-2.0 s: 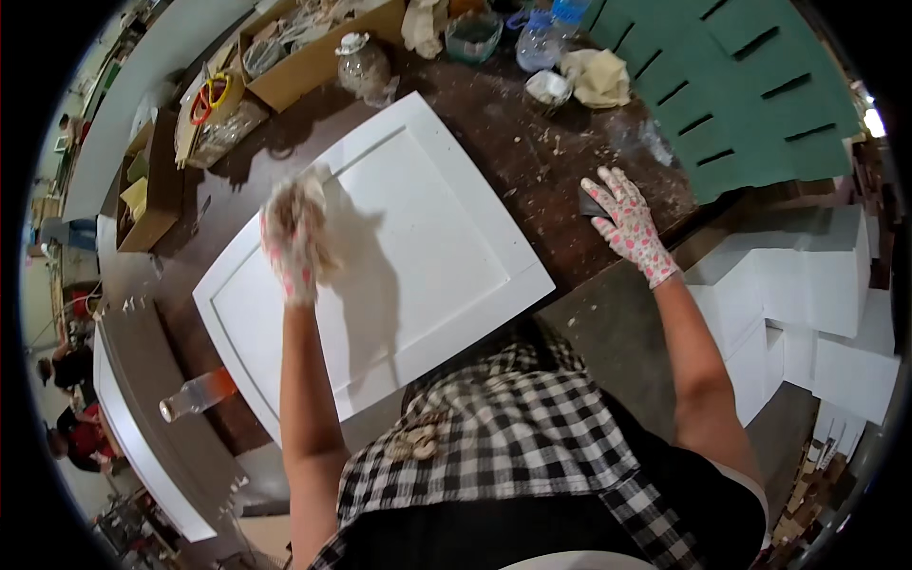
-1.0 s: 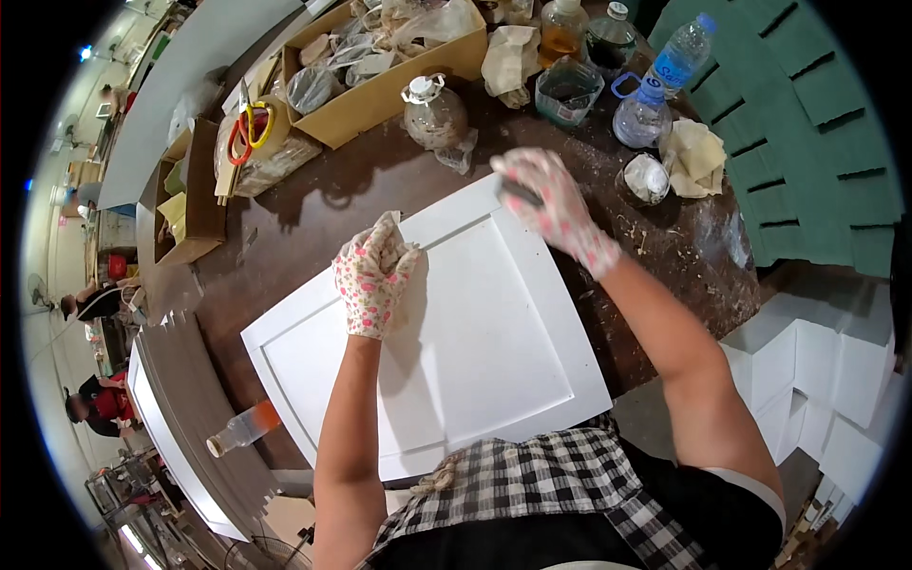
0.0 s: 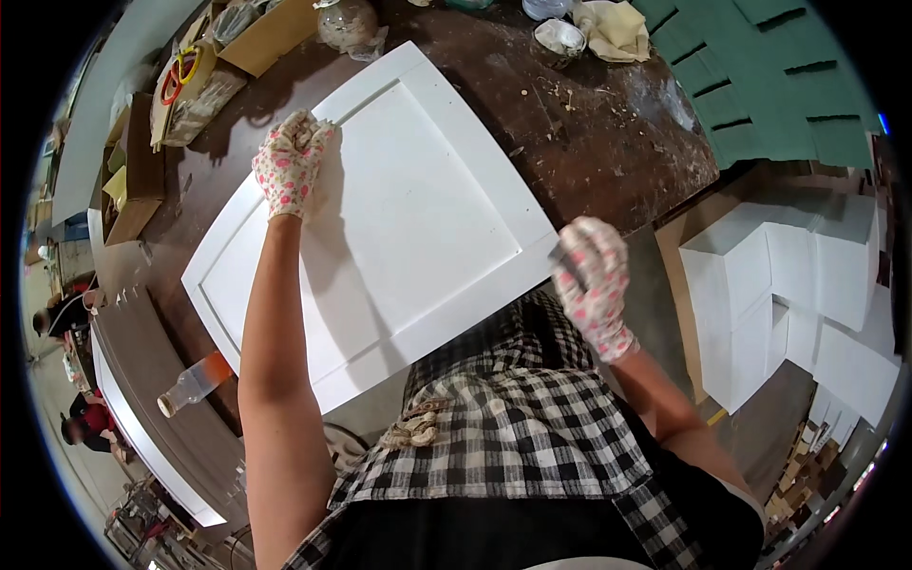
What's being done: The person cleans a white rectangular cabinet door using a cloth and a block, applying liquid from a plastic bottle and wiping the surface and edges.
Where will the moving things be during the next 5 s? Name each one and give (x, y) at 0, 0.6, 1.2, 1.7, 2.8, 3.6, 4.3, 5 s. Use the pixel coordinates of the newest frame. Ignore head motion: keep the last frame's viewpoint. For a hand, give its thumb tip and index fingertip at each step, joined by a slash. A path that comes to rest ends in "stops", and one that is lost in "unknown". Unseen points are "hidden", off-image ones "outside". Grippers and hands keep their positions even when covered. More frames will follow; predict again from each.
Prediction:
off-white cloth: (311, 135) (244, 278) (262, 273) (346, 319) hidden (392, 453) (399, 437) (349, 434)
dark gray sanding block: (567, 259) (411, 357) (354, 384) hidden (304, 472) (232, 358) (369, 285) (515, 384)
left hand: (326, 131)/(306, 116) (261, 301)/(253, 284) (278, 297)/(269, 279) (348, 348)/(342, 323) (405, 444)/(408, 434) (393, 474)/(397, 454) (403, 455)/(408, 443) (370, 456)/(368, 442)
right hand: (556, 263)/(566, 230) (418, 358)/(401, 341) (372, 386)/(353, 382) (525, 235)/(530, 207) (305, 462)/(288, 464) (235, 361)/(224, 346) (368, 287)/(371, 268) (511, 382)/(510, 365)

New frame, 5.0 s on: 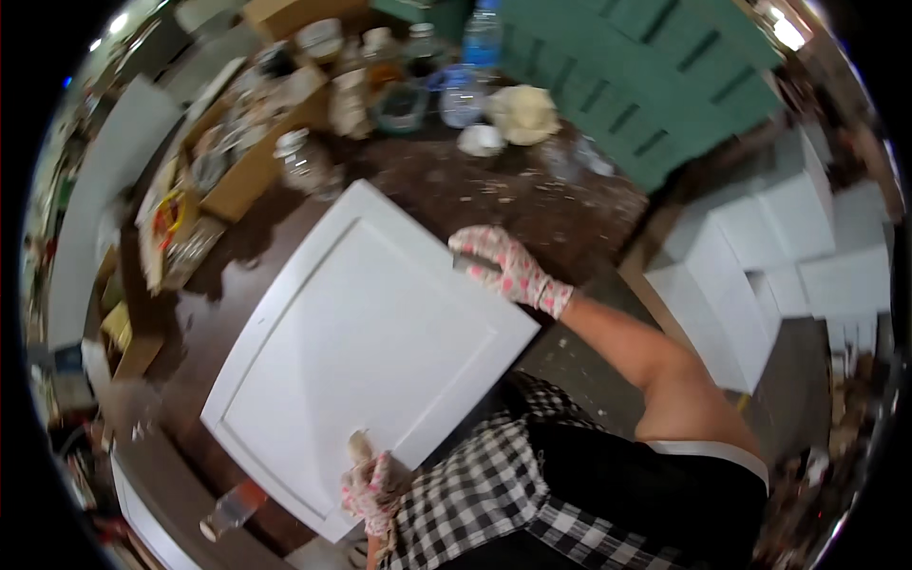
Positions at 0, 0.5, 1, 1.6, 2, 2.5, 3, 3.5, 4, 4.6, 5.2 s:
off-white cloth: (362, 456) (352, 386) (330, 217) (229, 458) (251, 492) (478, 264) (392, 296) (326, 384) (326, 384) (265, 460) (266, 457)
dark gray sanding block: (472, 262) (504, 243) (504, 243) (504, 243) (504, 243) (504, 243) (504, 243) (504, 243) (504, 243) (280, 315) (229, 397)
left hand: (399, 478)/(386, 454) (325, 420)/(299, 375) (266, 502)/(249, 499) (288, 497)/(274, 486) (274, 527)/(263, 506) (297, 481)/(269, 480) (284, 502)/(265, 512) (262, 488)/(241, 494) (359, 434)/(319, 407) (297, 474)/(272, 478) (305, 475)/(278, 478)
right hand: (472, 273)/(456, 247) (419, 356)/(410, 265) (351, 210)/(332, 189) (236, 444)/(220, 436) (295, 492)/(275, 503) (500, 278)/(482, 254) (417, 292)/(401, 275) (387, 335)/(365, 302) (490, 220)/(480, 179) (304, 314)/(269, 305) (248, 390)/(218, 390)

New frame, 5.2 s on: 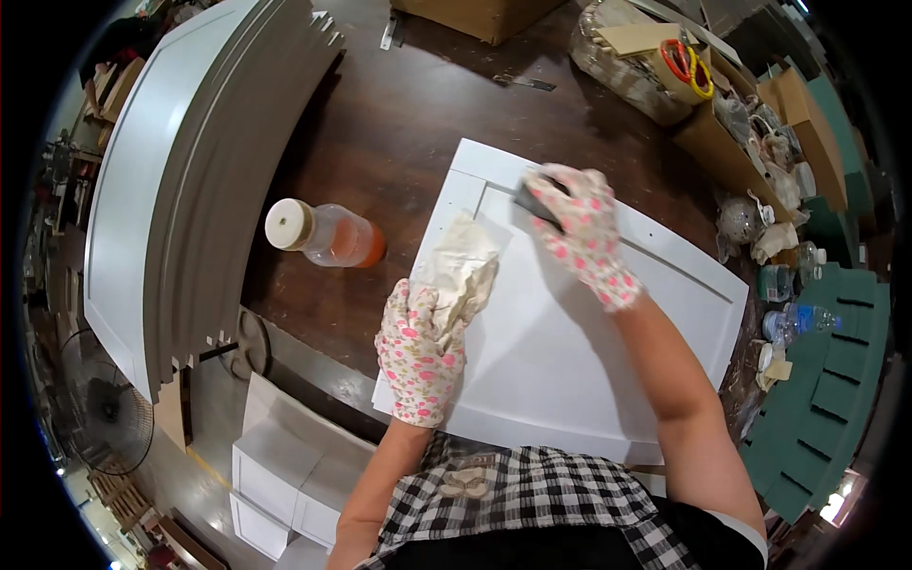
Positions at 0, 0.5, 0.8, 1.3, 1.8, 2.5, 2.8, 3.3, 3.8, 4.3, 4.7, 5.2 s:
off-white cloth: (459, 274) (465, 270) (459, 272) (454, 271) (439, 268) (411, 264) (427, 250) (431, 257) (446, 245) (454, 246) stops
dark gray sanding block: (536, 204) (528, 196) (598, 227) (677, 265) (737, 325) (685, 428) (747, 320) (680, 442) (592, 436) (527, 422) (614, 445) (672, 450)
left hand: (450, 328)/(427, 295) (457, 337)/(436, 291) (452, 340)/(427, 292) (431, 315)/(413, 286) (413, 303)/(394, 274) (387, 296)/(372, 270) (402, 285)/(383, 260) (415, 283)/(400, 258) (418, 276)/(397, 250) (432, 282)/(410, 254) (438, 291)/(416, 263) (429, 285)/(412, 257)
right hand: (540, 221)/(529, 178) (535, 213)/(519, 170) (592, 241)/(581, 202) (670, 283)/(669, 255) (728, 339)/(732, 314) (680, 443)/(684, 422) (730, 318)/(735, 298) (673, 457)/(679, 435) (590, 450)/(590, 425) (524, 432)/(522, 410) (607, 456)/(610, 431) (668, 456)/(669, 432)

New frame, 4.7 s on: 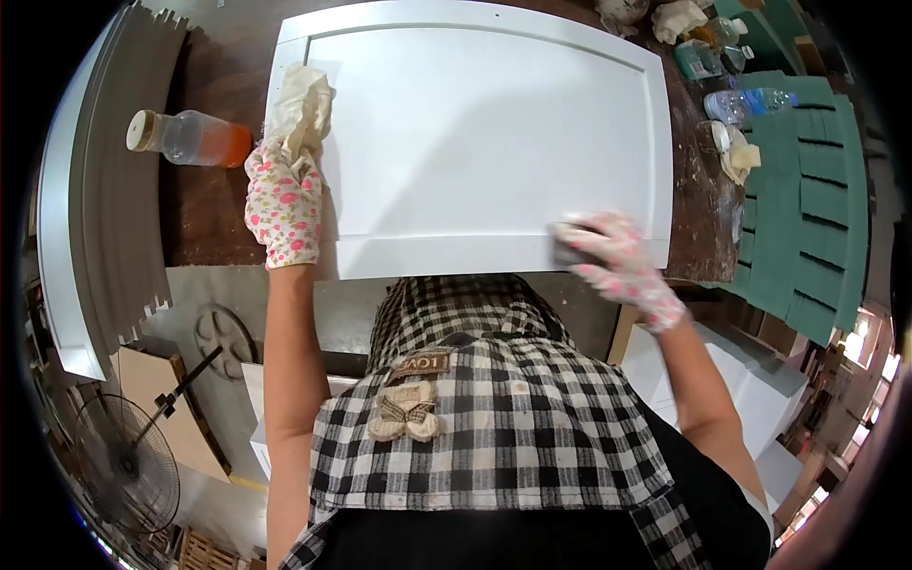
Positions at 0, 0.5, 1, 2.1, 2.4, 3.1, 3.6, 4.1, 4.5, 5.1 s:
off-white cloth: (302, 110) (305, 114) (303, 94) (541, 259) (552, 249) (310, 180) (296, 151) (346, 49) (270, 48) (262, 138)
dark gray sanding block: (570, 245) (653, 243) (367, 230) (389, 186) (373, 82) hidden hidden (714, 226) stops
left hand: (306, 156)/(279, 142) (298, 156)/(275, 141) (300, 135)/(293, 121) (513, 273)/(520, 240) (516, 266)/(527, 245) (295, 216)/(274, 194) (283, 187)/(263, 167) (303, 209)/(250, 192) (335, 229)/(292, 199) (318, 235)/(273, 209)
right hand: (575, 270)/(562, 235) (658, 261)/(644, 228) (384, 252)/(348, 224) (418, 204)/(368, 181) (392, 103)/(352, 81) (712, 143)/(734, 128) (693, 152)/(713, 127) (380, 128)/(356, 93) (319, 65)/(298, 47) (309, 163)/(297, 146)

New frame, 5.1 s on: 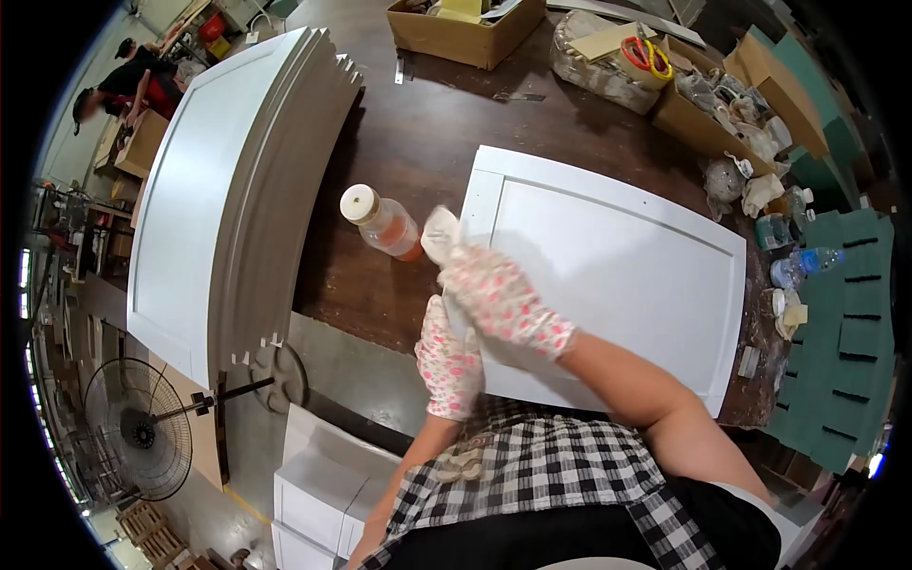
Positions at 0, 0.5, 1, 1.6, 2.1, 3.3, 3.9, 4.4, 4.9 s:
off-white cloth: (445, 239) (576, 242) (550, 256) (529, 183) (453, 218) (728, 228) (592, 171) (718, 313) (517, 333)
plastic bottle of orange liquid: (385, 225) (395, 214) (489, 276) (405, 201) (376, 209) stops
left hand: (462, 330)/(432, 297) (424, 236)/(380, 200) (434, 261)/(455, 217) (436, 218)/(394, 187) (477, 334)/(433, 294) (467, 341)/(430, 304) (446, 337)/(413, 297) (416, 322)/(392, 287) (414, 307)/(390, 277)
right hand: (480, 275)/(472, 258) (592, 240)/(586, 234) (573, 233)/(551, 219) (541, 164)/(532, 160) (474, 228)/(474, 214) (705, 236)/(705, 222) (597, 185)/(592, 169) (711, 350)/(715, 334) (531, 388)/(533, 372)

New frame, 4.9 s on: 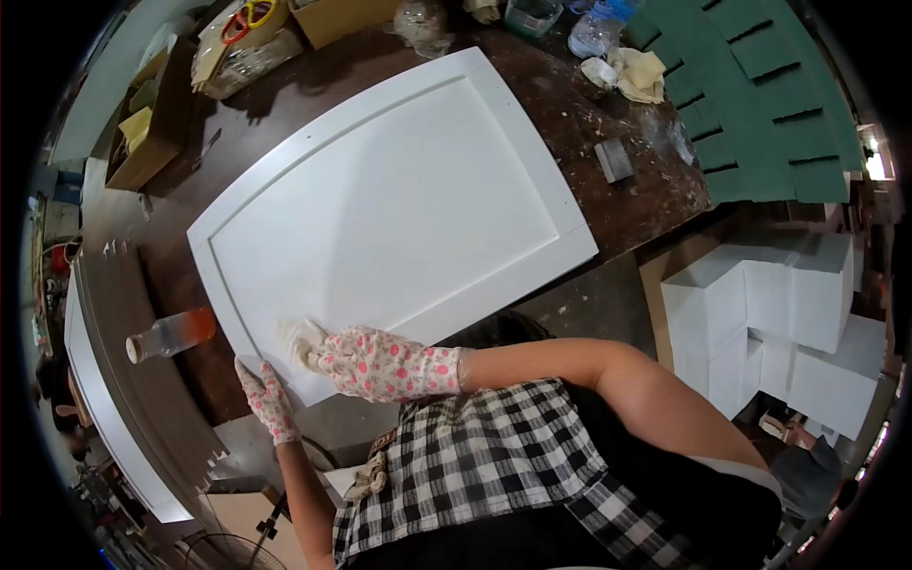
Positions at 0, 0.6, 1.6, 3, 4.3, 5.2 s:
white cabinet door: (385, 221) (385, 221) (367, 234) (376, 255) stops
off-white cloth: (302, 342) (273, 383) (527, 152) (559, 104) (194, 278) (521, 250)
left hand: (261, 368)/(235, 360) (259, 354)/(249, 325) (238, 331)/(232, 319) (215, 359)/(231, 339) (277, 344)/(245, 339) (249, 354)/(223, 347)
right hand: (352, 373)/(348, 357) (295, 418)/(281, 415) (530, 129)/(531, 119) (602, 200)/(602, 171) (207, 283)/(205, 270) (548, 281)/(538, 262)

